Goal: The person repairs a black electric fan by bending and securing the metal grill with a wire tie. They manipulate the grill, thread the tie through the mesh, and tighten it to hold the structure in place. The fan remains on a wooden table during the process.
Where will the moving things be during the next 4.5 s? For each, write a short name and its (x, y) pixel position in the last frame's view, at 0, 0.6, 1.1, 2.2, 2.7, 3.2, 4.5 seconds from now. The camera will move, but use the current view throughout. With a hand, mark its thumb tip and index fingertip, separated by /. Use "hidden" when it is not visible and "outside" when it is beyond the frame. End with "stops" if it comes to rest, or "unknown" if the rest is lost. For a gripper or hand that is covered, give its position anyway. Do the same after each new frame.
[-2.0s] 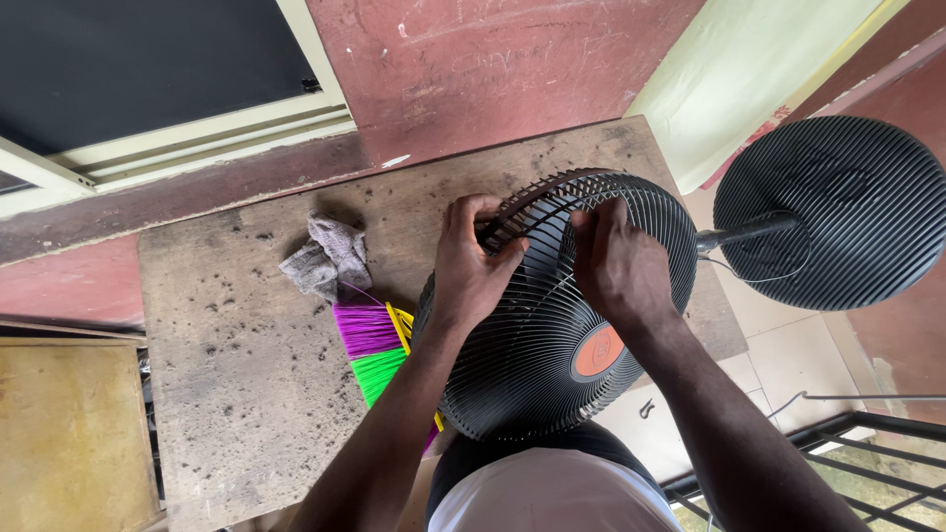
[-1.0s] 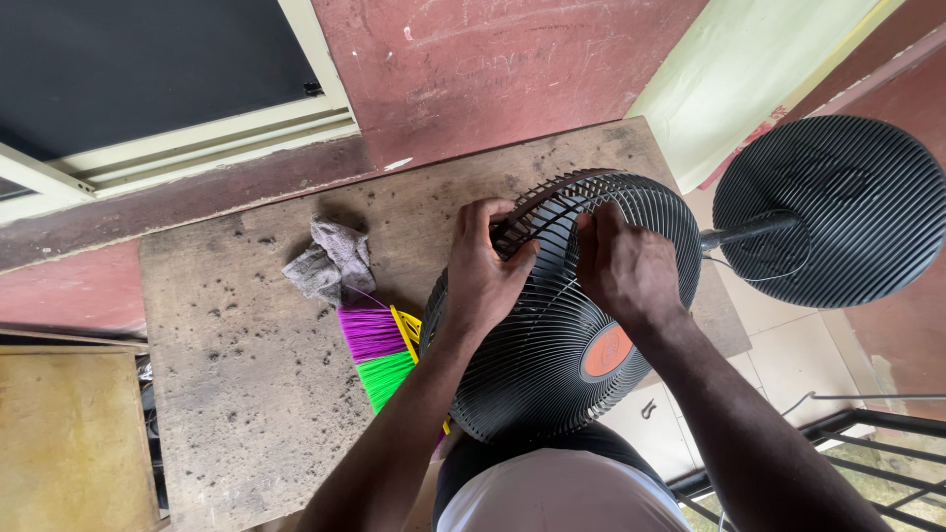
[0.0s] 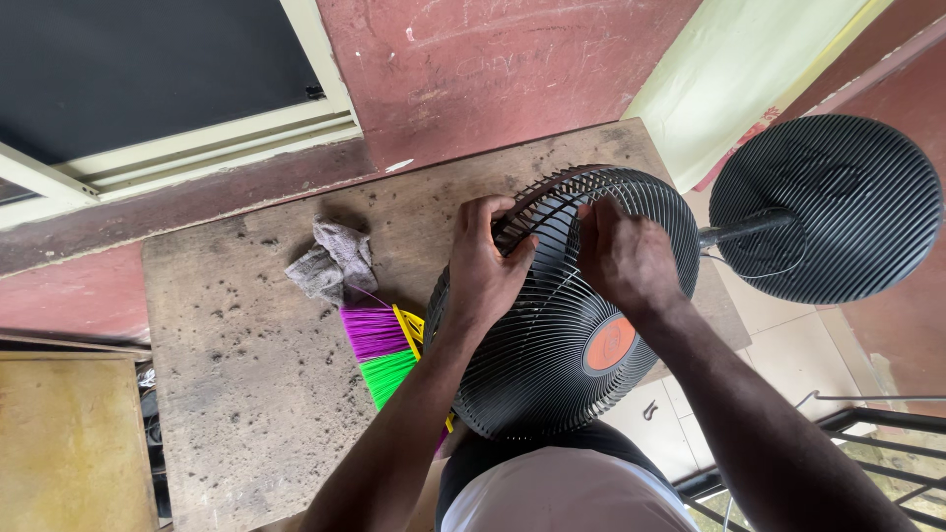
black standing electric fan: (563, 304) (563, 305) (563, 304) (563, 303) (559, 303) (572, 318) (600, 269)
thin wire tie: (576, 204) (573, 203) (581, 204) (574, 209) (573, 204) hidden (794, 307)
left hand: (536, 240)/(508, 200) (537, 241)/(510, 202) (534, 241)/(508, 203) (535, 240)/(507, 202) (534, 242)/(508, 204) (532, 245)/(508, 209) (828, 306)/(829, 298)
right hand: (588, 216)/(600, 231) (574, 209)/(589, 220) (588, 209)/(602, 223) (578, 221)/(583, 210) (582, 198)/(584, 244) (667, 230)/(648, 247) (763, 312)/(762, 307)

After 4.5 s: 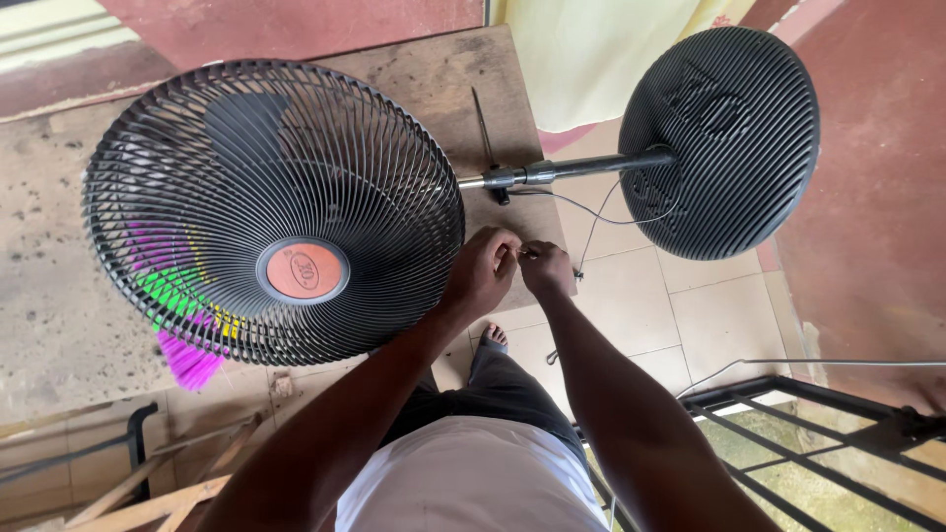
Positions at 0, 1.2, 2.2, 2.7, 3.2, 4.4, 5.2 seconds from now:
black standing electric fan: (281, 214) (281, 214) (280, 170) (280, 173) (308, 174) (305, 188) (291, 183)
thin wire tie: (520, 250) (301, 309) (124, 214) (179, 187) hidden hidden hidden
left hand: (512, 254)/(513, 245) (290, 320)/(289, 311) (105, 287)/(117, 274) (129, 282)/(124, 274) (107, 285)/(107, 275) (58, 289)/(71, 277) (67, 292)/(74, 284)
right hand: (520, 252)/(522, 246) (322, 295)/(317, 291) (127, 204)/(131, 205) (191, 178)/(195, 181) (380, 171)/(399, 168) (399, 214)/(416, 196) (400, 160)/(409, 157)

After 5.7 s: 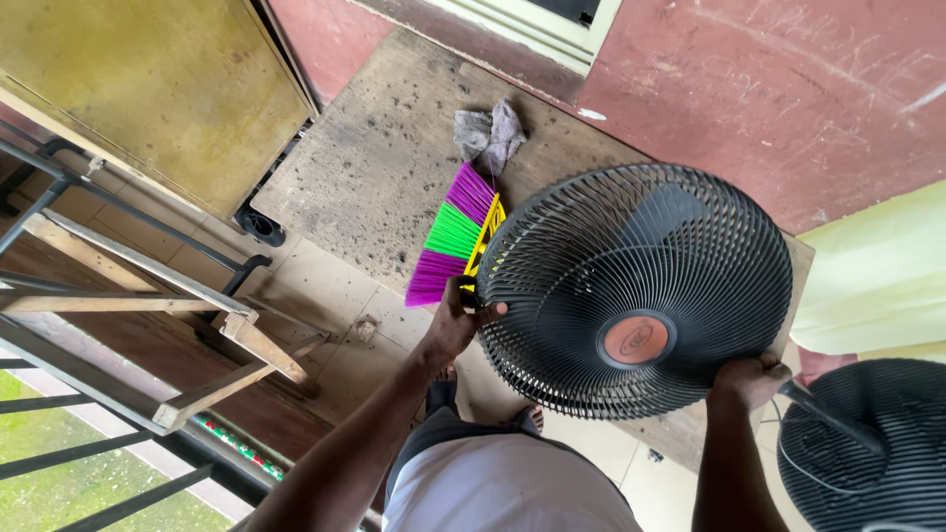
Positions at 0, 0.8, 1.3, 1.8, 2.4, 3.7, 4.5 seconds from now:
black standing electric fan: (636, 291) (597, 284) (596, 277) (600, 266) (581, 251) (601, 238) (616, 244)
left hand: (504, 307)/(478, 279) (495, 276)/(469, 231) (496, 272)/(479, 235) (460, 290)/(456, 259) (477, 276)/(456, 260) (514, 302)/(518, 318) (513, 260)/(503, 261)
right hand: (764, 363)/(765, 356) (686, 279)/(703, 267) (676, 279)/(684, 271) (675, 263)/(684, 259) (644, 215)/(645, 218) (596, 253)/(599, 244) (592, 261)/(592, 232)

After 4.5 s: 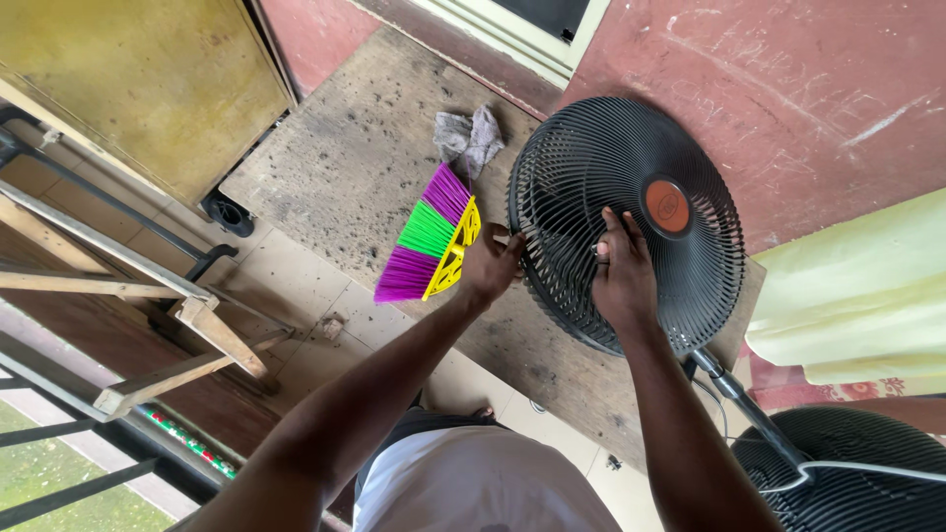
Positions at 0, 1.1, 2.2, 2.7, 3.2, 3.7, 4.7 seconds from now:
black standing electric fan: (627, 229) (637, 212) (648, 200) (659, 218) (615, 209) (580, 236) (599, 259)
left hand: (522, 239)/(509, 242) (571, 208)/(579, 211) (622, 276)/(664, 222) (627, 266)/(628, 215) (563, 144)/(505, 128) (506, 216)/(471, 205) (517, 245)/(497, 215)
right hand: (603, 244)/(605, 216) (617, 190)/(621, 167) (731, 263)/(708, 265) (683, 250)/(685, 233) (646, 263)/(637, 265) (544, 222)/(550, 221) (660, 282)/(668, 287)

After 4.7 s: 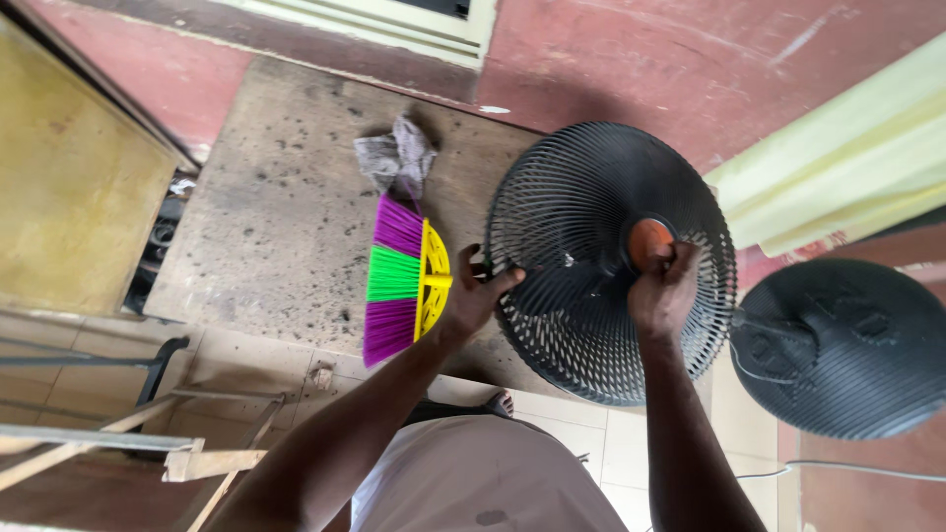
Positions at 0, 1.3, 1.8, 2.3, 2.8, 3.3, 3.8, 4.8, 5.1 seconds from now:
black standing electric fan: (610, 265) (590, 272) (578, 260) (579, 269) stops
thin wire tie: hidden (500, 254) (460, 270) (459, 274) (446, 278) (445, 278) (449, 278) (457, 274) (463, 267)
left hand: (517, 274)/(479, 249) (483, 298)/(444, 267) (481, 285)/(452, 268) (459, 275)/(464, 273) (427, 278)/(433, 276) (427, 280)/(434, 276) (438, 283)/(444, 282) (439, 279)/(453, 271) (434, 276)/(443, 260)
right hand: (661, 249)/(671, 250) (507, 254)/(508, 248) (463, 269)/(462, 257) (467, 273)/(466, 263) (468, 264)/(446, 240) (464, 278)/(453, 264) (464, 282)/(455, 270) (472, 273)/(467, 268) (476, 265)/(468, 261)

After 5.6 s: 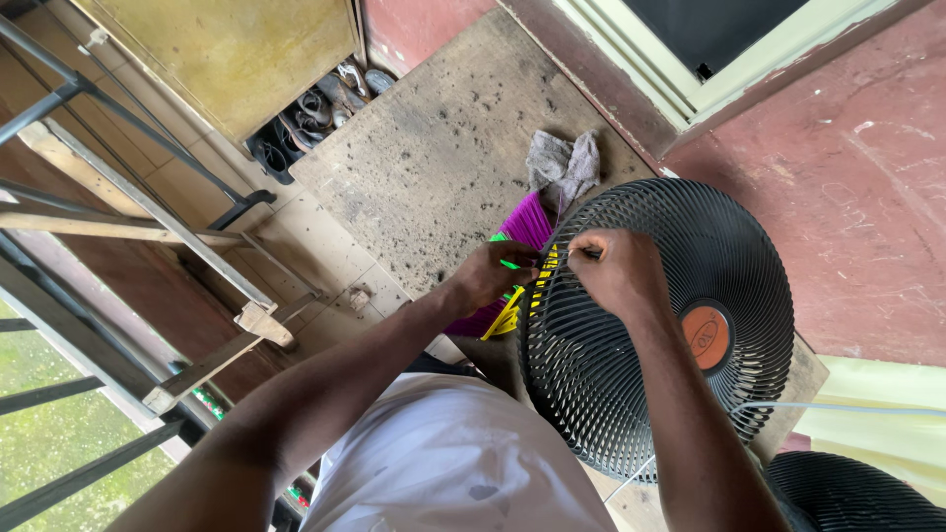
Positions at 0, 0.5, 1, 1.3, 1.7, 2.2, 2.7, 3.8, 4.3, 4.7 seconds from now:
black standing electric fan: (656, 330) (644, 327) (643, 330) (643, 330) (642, 331) (641, 327) (646, 319) (669, 313) (678, 310) (678, 313)

